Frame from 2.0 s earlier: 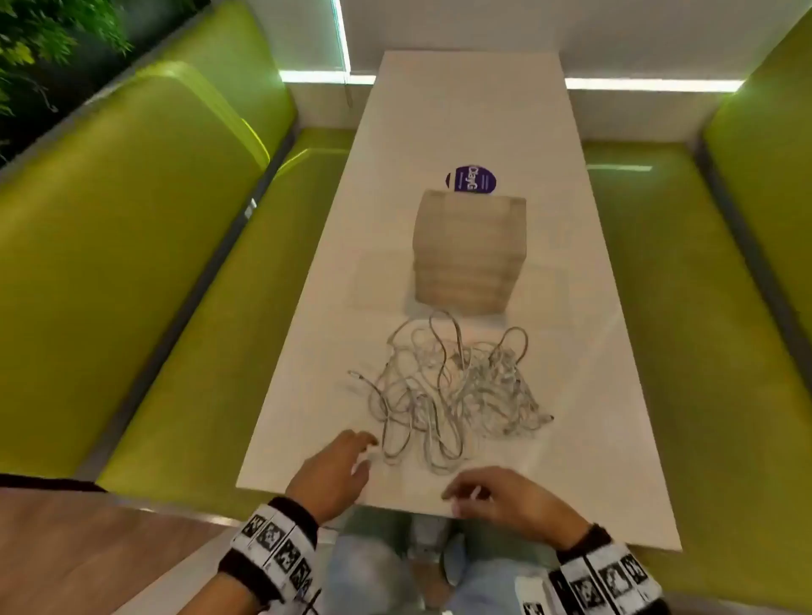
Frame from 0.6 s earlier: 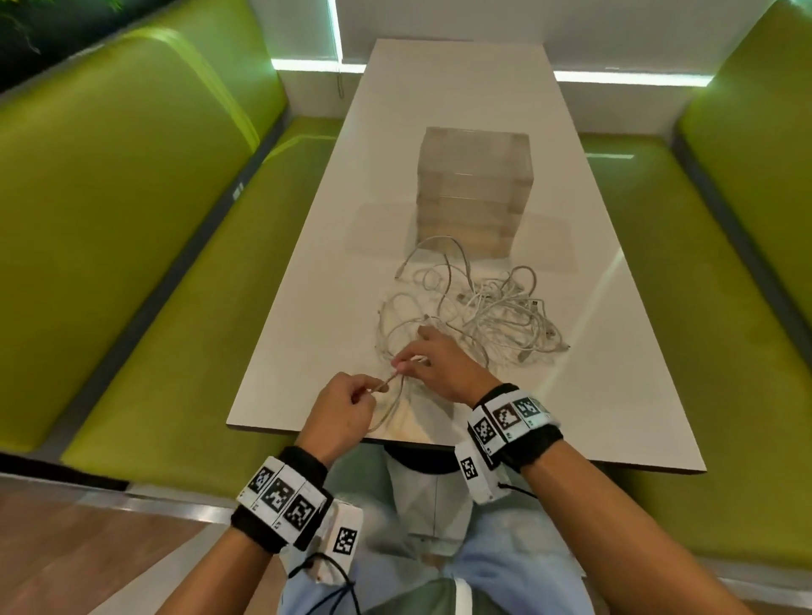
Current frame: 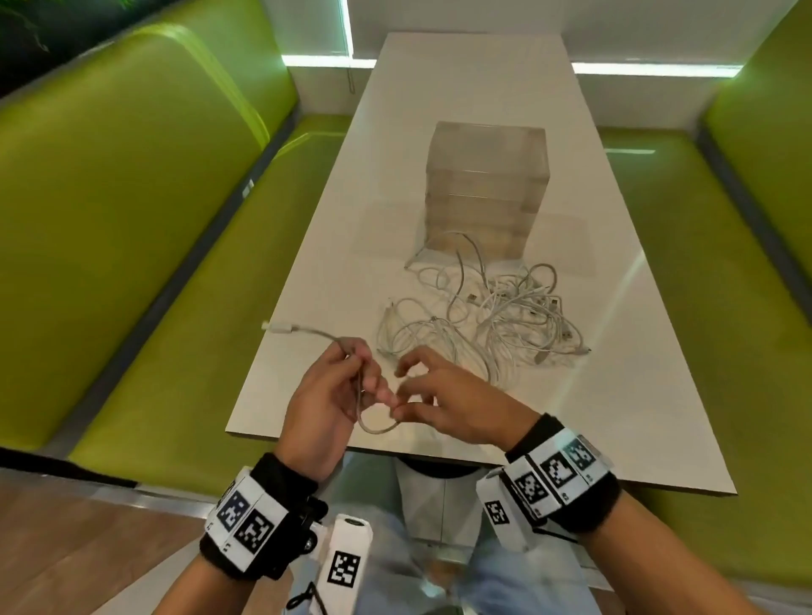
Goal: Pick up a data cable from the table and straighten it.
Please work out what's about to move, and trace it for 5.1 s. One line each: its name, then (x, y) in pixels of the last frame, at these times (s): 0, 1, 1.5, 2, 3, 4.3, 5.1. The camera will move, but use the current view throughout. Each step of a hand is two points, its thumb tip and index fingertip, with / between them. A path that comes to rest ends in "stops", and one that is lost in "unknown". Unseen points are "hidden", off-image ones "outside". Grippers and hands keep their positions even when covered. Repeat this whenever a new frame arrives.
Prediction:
grey data cable: (374, 425) (445, 376) (423, 377) (450, 333) (411, 322) (426, 306) (382, 305)
tangled pile of white cables: (507, 317) (507, 317) (507, 317) (507, 317) (529, 312) (495, 342) (477, 332)
left hand: (354, 351)/(369, 362) (435, 380)/(446, 391) (350, 314)/(361, 346) (441, 331)/(440, 352) (427, 322)/(407, 353) (447, 310)/(449, 330) (406, 297)/(409, 325)
right hand: (394, 413)/(390, 407) (445, 363)/(449, 380) (475, 367)/(479, 378) (476, 359)/(475, 370) (485, 347)/(475, 359) (461, 329)/(456, 331) (474, 315)/(469, 313)

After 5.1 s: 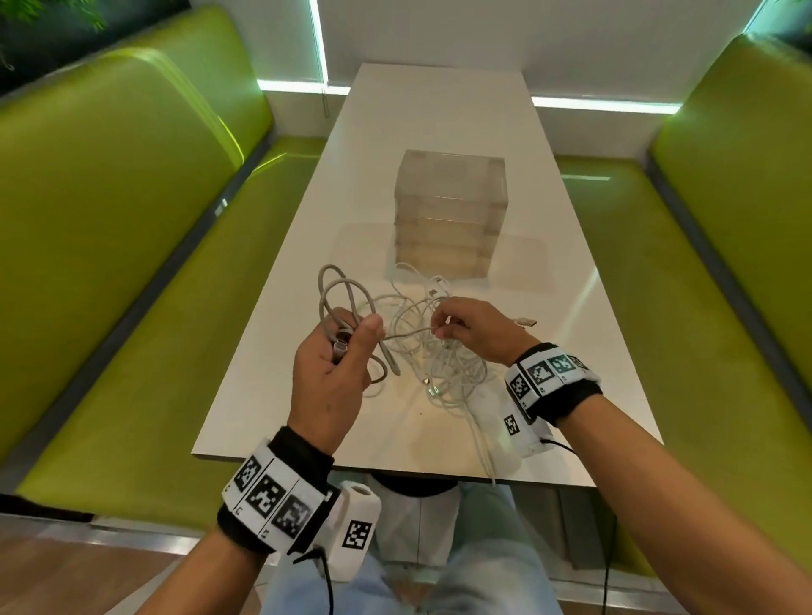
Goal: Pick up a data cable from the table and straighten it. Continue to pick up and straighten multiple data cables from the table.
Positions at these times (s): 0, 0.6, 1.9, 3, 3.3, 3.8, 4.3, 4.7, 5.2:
grey data cable: (351, 323) (414, 320) (390, 387) (364, 442) (354, 442) (390, 410) (383, 442) (380, 462) (394, 448)
white data cable: hidden hidden hidden hidden hidden (470, 434) (470, 477) (456, 448) (405, 418)
tangled pile of white cables: (444, 349) (457, 359) (458, 326) stops
left hand: (371, 316)/(375, 343) (446, 327)/(436, 343) (415, 345)/(405, 366) (359, 387)/(375, 350) (343, 364)/(351, 333) (335, 345)/(360, 338) (355, 356)/(368, 360) (360, 375)/(376, 388) (378, 368)/(405, 368)
right hand: (441, 332)/(436, 331) (442, 333)/(447, 331) (434, 344)/(420, 306) (428, 442)/(424, 436) (407, 477)/(401, 475) (405, 540)/(384, 483) (491, 487)/(464, 476) (469, 433)/(466, 432) (434, 434)/(425, 431)

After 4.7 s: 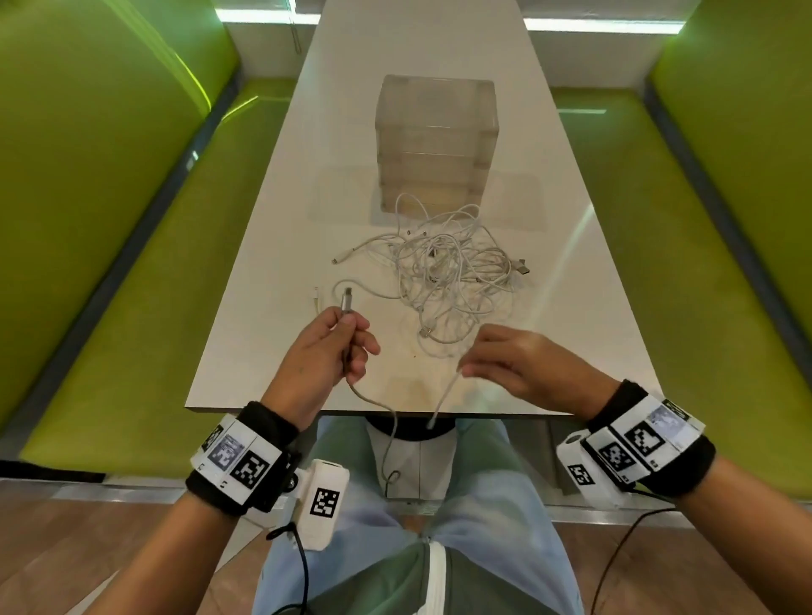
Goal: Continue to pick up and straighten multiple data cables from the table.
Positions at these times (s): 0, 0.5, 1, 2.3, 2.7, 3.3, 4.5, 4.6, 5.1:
grey data cable: (374, 402) (388, 388) (377, 387) (322, 376) (381, 297) (326, 354) (308, 283) (331, 282) (329, 374)
white data cable: (450, 384) (398, 358) (394, 366) (347, 320) (400, 325) (356, 296) (357, 289) (379, 301) (400, 328)
tangled pile of white cables: (452, 266) (452, 266) (452, 266) (441, 253) (449, 253) (445, 258) (451, 252) (448, 248) (454, 261)
left hand: (349, 318)/(367, 329) (367, 309)/(395, 309) (351, 294)/(372, 309) (333, 261)/(341, 286) (411, 283)/(406, 306) (329, 255)/(338, 269) (336, 267)/(350, 289) (358, 266)/(363, 295) (396, 318)/(400, 309)
right hand: (463, 369)/(460, 369) (427, 372)/(418, 369) (422, 374)/(422, 381) (449, 292)/(445, 310) (415, 305)/(411, 317) (434, 288)/(426, 293) (434, 276)/(432, 289) (429, 289)/(417, 287) (420, 320)/(420, 332)

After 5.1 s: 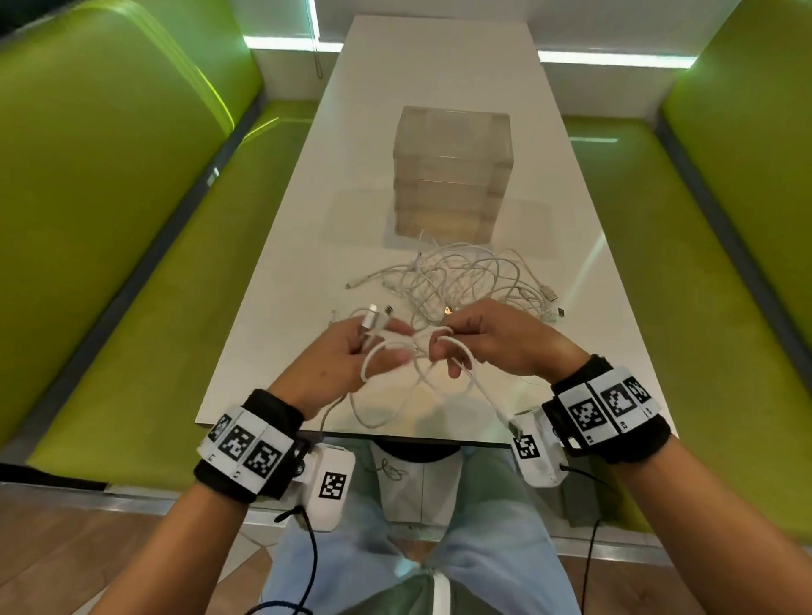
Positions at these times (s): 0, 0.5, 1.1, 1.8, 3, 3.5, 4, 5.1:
grey data cable: (340, 399) (335, 387) (344, 393) (364, 371) (333, 405) (354, 400) (337, 392) (345, 401)
white data cable: (412, 355) (404, 431) (392, 422) (371, 380) (340, 414) (361, 404) (347, 396) (350, 406)
thin white data cable: hidden (389, 327) (389, 327) (389, 327) (389, 327) (364, 367) (345, 350) (357, 319)
left hand: (408, 345)/(413, 336) (330, 284)/(348, 298) (356, 293)/(378, 305) (354, 305)/(377, 302) (322, 333)/(340, 340) (341, 324)/(365, 320) (282, 292)/(295, 310) (360, 310)/(375, 322)
right hand: (432, 348)/(432, 360) (429, 459)/(403, 428) (407, 424)/(390, 362) (376, 385)/(361, 417) (377, 354)/(364, 339) (381, 373)/(362, 379) (376, 338)/(380, 348) (373, 329)/(378, 348)

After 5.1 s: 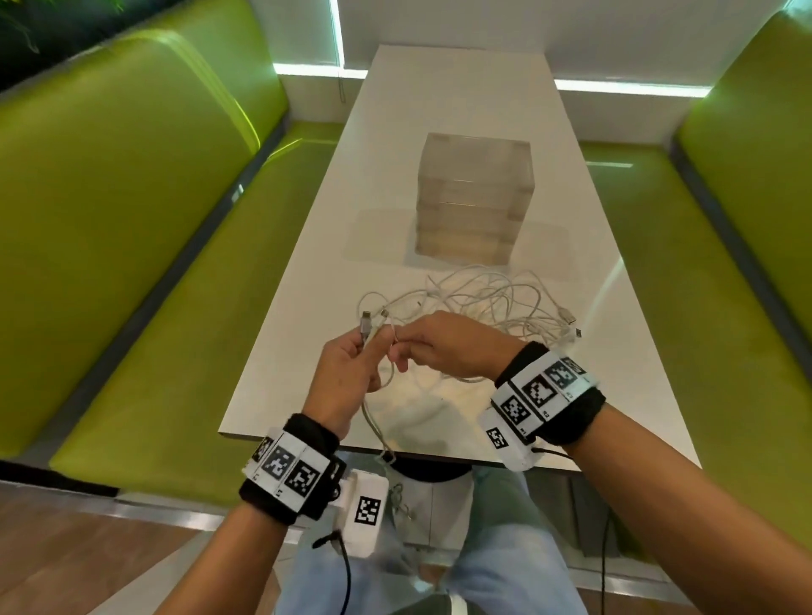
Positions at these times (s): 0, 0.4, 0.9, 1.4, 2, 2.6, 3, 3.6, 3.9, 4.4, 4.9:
grey data cable: (368, 416) (363, 397) (379, 420) (362, 411) (385, 414) (373, 393) (365, 388) (395, 395) (359, 382) (385, 397) (356, 390)
white data cable: (373, 421) (372, 401) (384, 425) (370, 415) (390, 421) (382, 401) (374, 395) (398, 403) (368, 391) (387, 404) (363, 399)
thin white data cable: (387, 336) (373, 321) (407, 338) (387, 320) (412, 329) (385, 309) (379, 306) (421, 302) (379, 298) (422, 295) (384, 306)
tangled pile of white cables: (492, 307) (493, 307) (501, 314) (497, 317) (502, 319) (485, 323) (482, 325) (475, 336) (469, 331) stops
left hand: (386, 327)/(399, 339) (334, 294)/(349, 309) (409, 319)/(413, 330) (375, 313)/(375, 336) (407, 306)/(404, 325) (363, 293)/(361, 306) (351, 283)/(354, 296) (422, 297)/(416, 313) (351, 266)/(344, 289) (433, 293)/(418, 313) (382, 286)/(362, 308)
right hand: (397, 346)/(401, 364) (428, 345)/(430, 348) (421, 315)/(406, 319) (439, 313)/(435, 312) (428, 313)/(415, 313) (439, 294)/(438, 301) (450, 292)/(440, 292) (430, 299)/(425, 289) (444, 284)/(443, 285) (427, 292)/(425, 298) (453, 289)/(444, 278)

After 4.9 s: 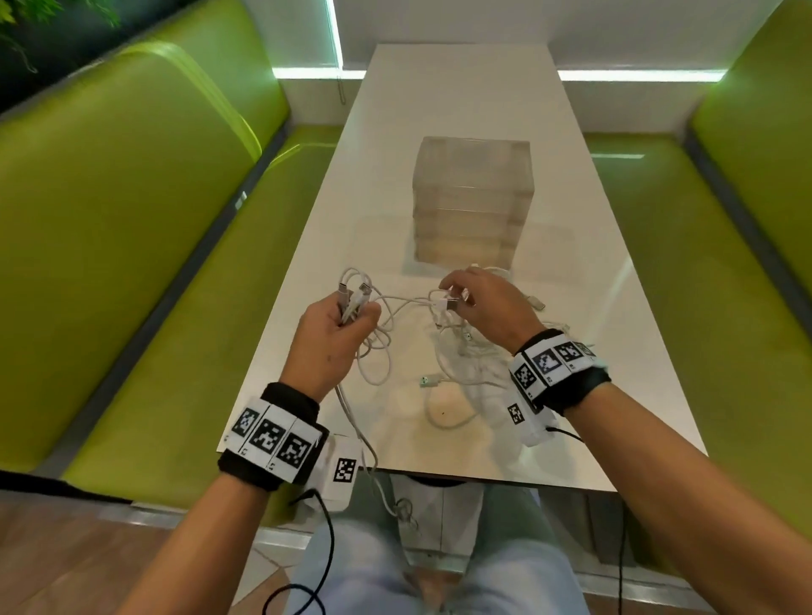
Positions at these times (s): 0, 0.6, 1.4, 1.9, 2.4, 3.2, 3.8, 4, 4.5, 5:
grey data cable: (349, 412) (359, 445) (358, 430) (366, 438) (366, 429) (380, 440) (397, 441) (392, 437) (389, 439) (373, 456)
white data cable: (357, 422) (364, 456) (368, 441) (376, 448) (377, 438) (389, 449) (404, 451) (399, 448) (396, 450) (380, 465)
thin white data cable: (377, 323) (401, 367) (404, 430) (447, 449) (452, 452) (464, 462) (462, 460) (463, 453) (417, 426) (412, 418)
left hand: (375, 303)/(353, 327) (415, 383)/(399, 399) (329, 322)/(349, 323) (335, 318)/(346, 332) (318, 302)/(331, 316) (348, 312)/(363, 330) (359, 297)/(377, 317) (347, 294)/(361, 316) (348, 297)/(366, 318) (339, 322)/(354, 356)
right hand: (451, 300)/(442, 289) (413, 380)/(394, 364) (425, 465)/(429, 447) (461, 452)/(426, 445) (450, 445)/(429, 458) (451, 509)/(429, 494) (452, 506)/(423, 497) (472, 478)/(433, 476) (466, 437)/(443, 425) (447, 415)/(440, 398)

